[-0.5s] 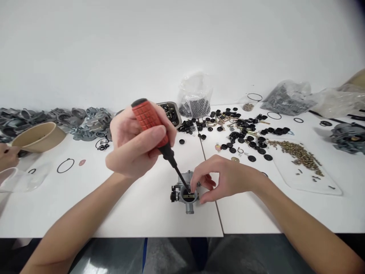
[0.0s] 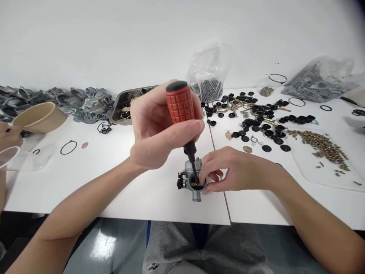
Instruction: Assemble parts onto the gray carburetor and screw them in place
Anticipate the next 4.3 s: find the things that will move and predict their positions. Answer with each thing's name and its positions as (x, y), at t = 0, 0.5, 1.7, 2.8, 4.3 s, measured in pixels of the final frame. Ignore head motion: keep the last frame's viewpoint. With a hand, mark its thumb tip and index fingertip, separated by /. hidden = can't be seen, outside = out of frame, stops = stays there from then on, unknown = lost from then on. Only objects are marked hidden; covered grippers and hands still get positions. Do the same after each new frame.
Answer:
red-handled screwdriver: (186, 126) (190, 125) hidden (226, 144) (234, 141)
left hand: (215, 121)/(209, 124) (229, 129)/(214, 130) unknown

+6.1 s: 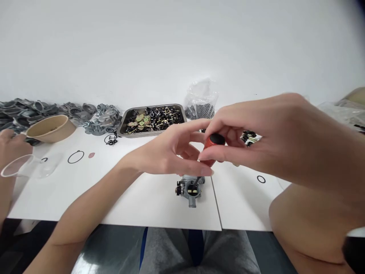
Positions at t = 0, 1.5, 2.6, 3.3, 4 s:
red-handled screwdriver: (209, 153) (207, 157) (156, 133) (175, 147) (174, 147)
gray carburetor: (190, 189) (190, 189) (194, 193) (231, 190) outside
left hand: (216, 175)/(228, 144) (223, 176)/(210, 156) (142, 116)/(149, 114) (167, 141)/(166, 139) (168, 145)/(167, 139)

